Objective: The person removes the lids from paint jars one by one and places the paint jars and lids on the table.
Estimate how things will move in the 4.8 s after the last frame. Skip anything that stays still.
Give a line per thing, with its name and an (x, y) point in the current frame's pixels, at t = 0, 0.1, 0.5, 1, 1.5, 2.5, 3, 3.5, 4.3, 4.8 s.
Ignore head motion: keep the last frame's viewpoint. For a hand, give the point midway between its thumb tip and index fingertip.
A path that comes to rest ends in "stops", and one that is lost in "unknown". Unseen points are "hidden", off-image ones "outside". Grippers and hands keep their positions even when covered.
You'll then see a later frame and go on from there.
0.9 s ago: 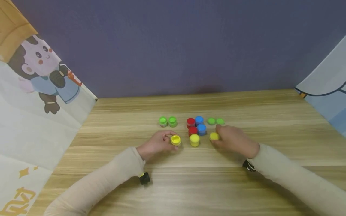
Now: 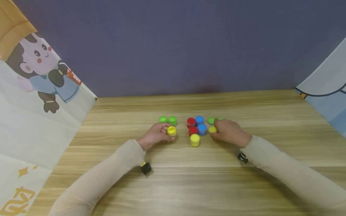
yellow paint jar: (172, 131) (172, 131) (171, 130) (171, 130) (172, 130) (176, 124) (174, 127) stops
yellow paint jar: (195, 142) (195, 142) (195, 142) (195, 142) (195, 142) (199, 134) (201, 139) (202, 150) (199, 168) (199, 167)
yellow jar lid: (195, 138) (195, 138) (195, 138) (195, 138) (195, 138) (199, 130) (201, 135) (202, 145) (200, 164) (200, 162)
left hand: (175, 133) (175, 133) (174, 132) (175, 132) (176, 133) (179, 125) (183, 124) (193, 142) (199, 167) (202, 169)
right hand: (216, 133) (216, 133) (217, 133) (213, 135) (202, 147) (202, 135) (204, 139) (205, 149) (201, 167) (203, 167)

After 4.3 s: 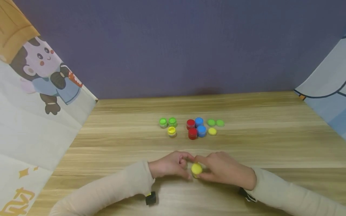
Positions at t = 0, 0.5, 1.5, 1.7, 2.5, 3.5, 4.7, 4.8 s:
left hand: (196, 172) (199, 174) (202, 174) (202, 174) (201, 176) stops

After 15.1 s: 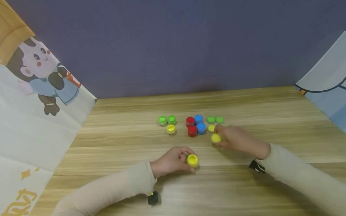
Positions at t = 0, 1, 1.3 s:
yellow paint jar: (192, 161) (164, 138) (166, 127)
yellow jar lid: (216, 138) (223, 128) (224, 120)
left hand: (197, 166) (168, 142) (170, 130)
right hand: (218, 141) (225, 131) (227, 122)

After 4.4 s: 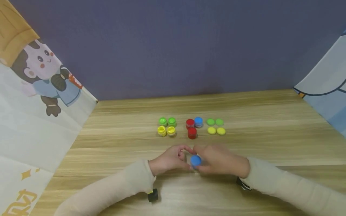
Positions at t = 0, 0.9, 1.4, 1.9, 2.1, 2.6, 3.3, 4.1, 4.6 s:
left hand: (195, 162) (200, 169) (200, 169) (200, 170) (200, 170) (199, 172) (199, 170) stops

